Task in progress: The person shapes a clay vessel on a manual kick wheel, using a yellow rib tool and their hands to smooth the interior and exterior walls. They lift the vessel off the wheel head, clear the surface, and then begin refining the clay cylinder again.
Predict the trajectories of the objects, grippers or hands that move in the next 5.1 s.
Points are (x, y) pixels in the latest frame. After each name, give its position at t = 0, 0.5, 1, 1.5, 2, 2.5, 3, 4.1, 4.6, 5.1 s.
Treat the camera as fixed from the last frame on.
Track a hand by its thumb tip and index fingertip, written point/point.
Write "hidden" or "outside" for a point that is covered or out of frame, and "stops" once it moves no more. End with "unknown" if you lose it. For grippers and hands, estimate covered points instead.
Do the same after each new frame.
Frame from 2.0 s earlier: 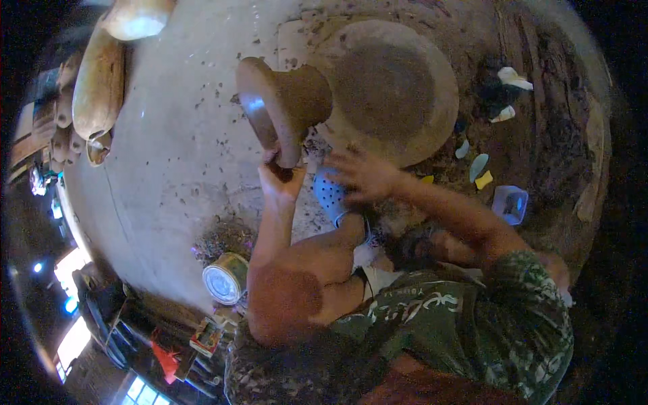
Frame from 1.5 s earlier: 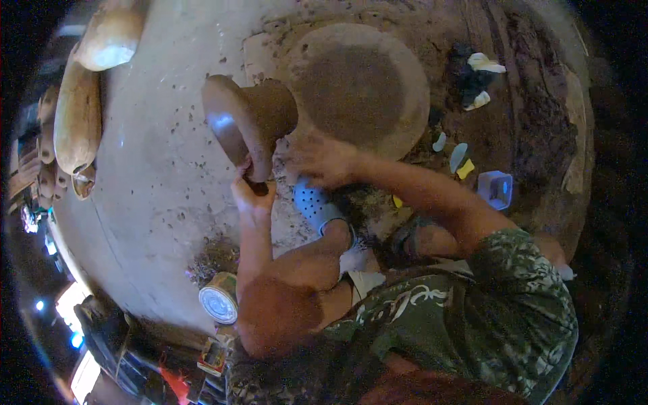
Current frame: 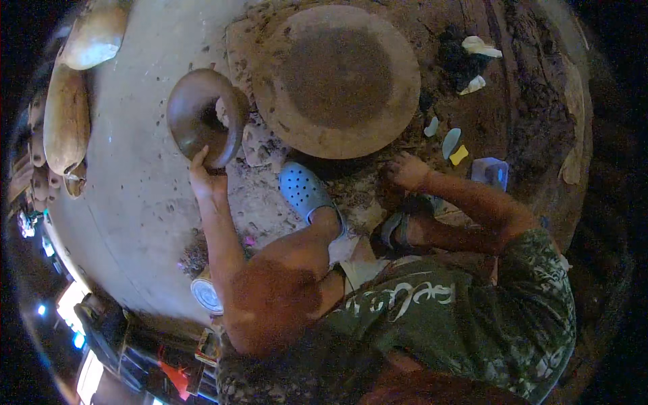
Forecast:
flared brown clay vessel: (208, 117) (211, 128) (210, 129) (199, 128) (205, 122) (226, 108) (350, 130) (347, 86) (341, 81) (339, 82)
large yellow rib tool: hidden (364, 48) (304, 88) (267, 132) (270, 110) (380, 198) stops
left hand: (205, 150)/(201, 138) (208, 160)/(204, 150) (208, 158)/(205, 148) (204, 152)/(199, 142) (202, 156)/(199, 145) (218, 143)/(212, 128) (295, 148)/(298, 107) (341, 114)/(319, 50) (343, 104)/(318, 52) (250, 69)/(264, 44)
right hand: (396, 185)/(388, 177) (362, 67)/(367, 64) (323, 109)/(330, 104) (297, 106)/(298, 95) (287, 101)/(288, 98) (363, 173)/(362, 161) (403, 101)/(377, 95) (361, 111)/(364, 49) (356, 102)/(351, 44) outside/(398, 9)

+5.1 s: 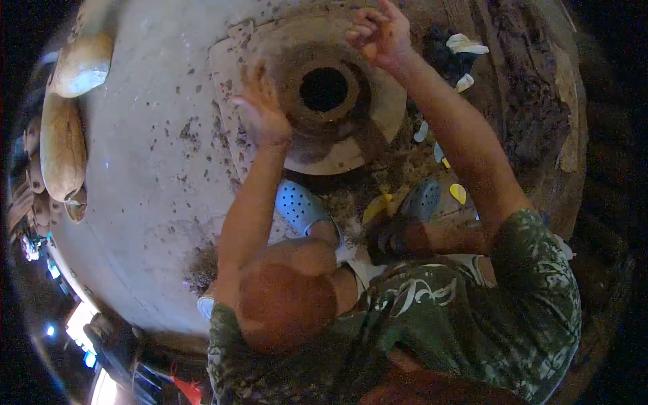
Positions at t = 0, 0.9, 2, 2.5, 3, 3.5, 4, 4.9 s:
flared brown clay vessel: (324, 99) (324, 99) (324, 99) (324, 99) (324, 93) (326, 96) (338, 94) (329, 95)
large yellow rib tool: (377, 207) (377, 207) hidden (405, 155) (393, 142) (379, 127) (363, 111) (344, 103)
left hand: (234, 94)/(247, 65) (229, 101)/(243, 70) (300, 157)/(283, 130) (279, 145)/(276, 92) (321, 100)/(320, 53) (340, 89)/(315, 44) (346, 82)/(328, 43) (347, 81)/(328, 48)
right hand: (382, 2)/(379, 17) outside/(346, 21) (375, 219)/(366, 208) (410, 162)/(412, 151) (473, 170)/(477, 168) (473, 163)/(475, 163) (370, 106)/(370, 100) (350, 99)/(348, 96)

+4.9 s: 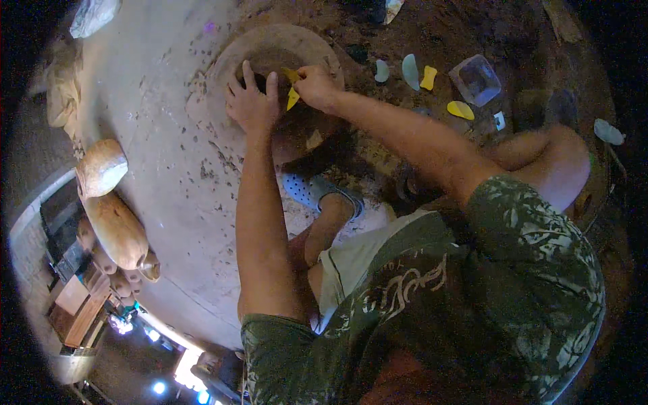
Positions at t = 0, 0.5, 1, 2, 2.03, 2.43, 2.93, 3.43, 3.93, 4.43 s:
large yellow rib tool: (293, 89) (303, 89) (326, 73) (280, 119) (276, 124) (287, 125) (288, 118) (306, 91) (293, 79) (287, 74)
left hand: (274, 74)/(246, 62) (270, 76)/(244, 63) (272, 76)/(246, 62) (301, 119)/(248, 113) (301, 120)/(248, 114) (301, 122)/(246, 114) (302, 121)/(245, 115) (314, 114)/(251, 118) (301, 123)/(244, 116) (331, 99)/(283, 115)
right hand: (293, 84)/(293, 82) (301, 81)/(301, 80) (317, 66)/(315, 64) (313, 102)/(292, 102) (309, 106)/(288, 108) (317, 119)/(294, 118) (325, 110)/(304, 104) (328, 85)/(320, 78) (325, 75)/(305, 65) (315, 69)/(302, 61)

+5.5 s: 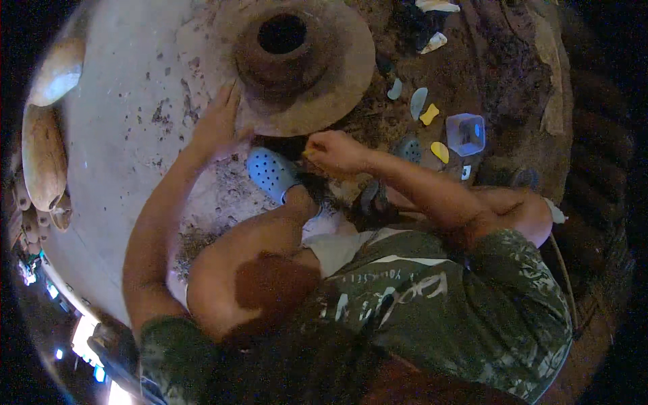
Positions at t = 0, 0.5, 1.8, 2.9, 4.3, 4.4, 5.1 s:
large yellow rib tool: (308, 153) (315, 72) (298, 71) (307, 76) (306, 66) (319, 58) (307, 56)
left hand: (255, 124)/(237, 82) (301, 92)/(249, 57) (284, 95)/(243, 68) (289, 92)/(244, 65) (293, 89)/(248, 50) (293, 86)/(244, 44) (295, 66)/(281, 44)
right hand: (311, 150)/(311, 146) (331, 76)/(323, 66) (314, 76)/(300, 73) (325, 75)/(307, 68) (311, 56)/(310, 51) (319, 47)/(317, 41) (313, 57)/(307, 52)

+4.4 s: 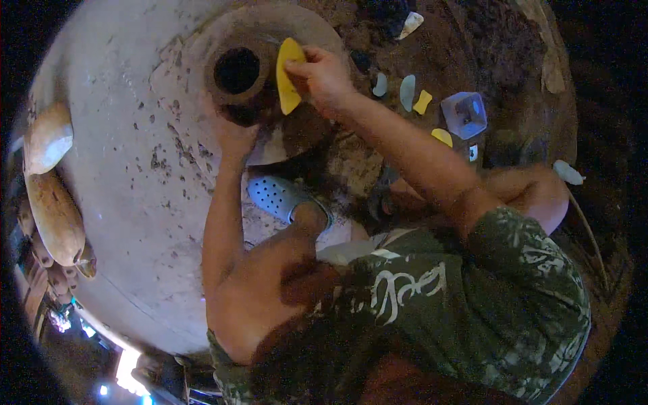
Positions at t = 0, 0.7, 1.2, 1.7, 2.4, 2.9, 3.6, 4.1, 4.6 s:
flared brown clay vessel: (247, 79) (251, 78) (248, 82) (251, 83) (255, 83) (257, 82) (261, 78) stops
large yellow rib tool: (290, 76) (276, 78) (280, 72) (281, 66) (285, 95) (290, 92) (301, 62) (297, 62) (298, 55)
left hand: (270, 111)/(210, 83) (267, 91)/(247, 72) (268, 97)/(250, 85) (269, 99)/(253, 89) (277, 100)/(261, 82) (280, 100)/(266, 79) (281, 95)/(266, 80) (275, 92)/(262, 79) (279, 93)/(261, 80)
right hand: (285, 65)/(283, 58) (281, 78)/(274, 74) (280, 79)/(275, 73) (281, 73)/(277, 66) (290, 98)/(285, 87) (296, 93)/(290, 84) (299, 68)/(293, 60) (298, 63)/(293, 57) (300, 59)/(293, 55)

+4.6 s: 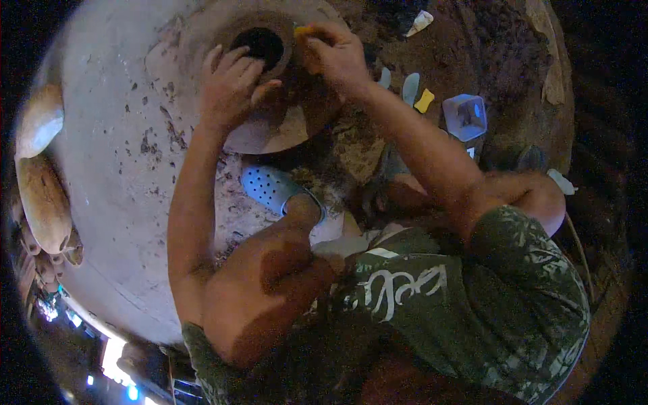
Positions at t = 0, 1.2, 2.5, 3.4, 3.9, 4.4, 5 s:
flared brown clay vessel: (263, 58) (257, 54) (247, 66) (250, 69) (255, 58) (254, 59) (266, 67)
large yellow rib tool: (305, 43) (293, 73) (310, 66) (217, 53) (231, 45) (248, 36) (247, 81)
left hand: (281, 80)/(263, 65) (276, 72)/(262, 55) (279, 89)/(203, 64) (290, 79)/(220, 52) (271, 83)/(216, 44) (301, 79)/(221, 62) (270, 81)/(232, 35)
right hand: (307, 46)/(300, 41) (294, 61)/(288, 57) (303, 45)/(303, 42) (225, 51)/(218, 50) (314, 88)/(303, 89) (260, 37)/(241, 34) (258, 68)/(245, 76)

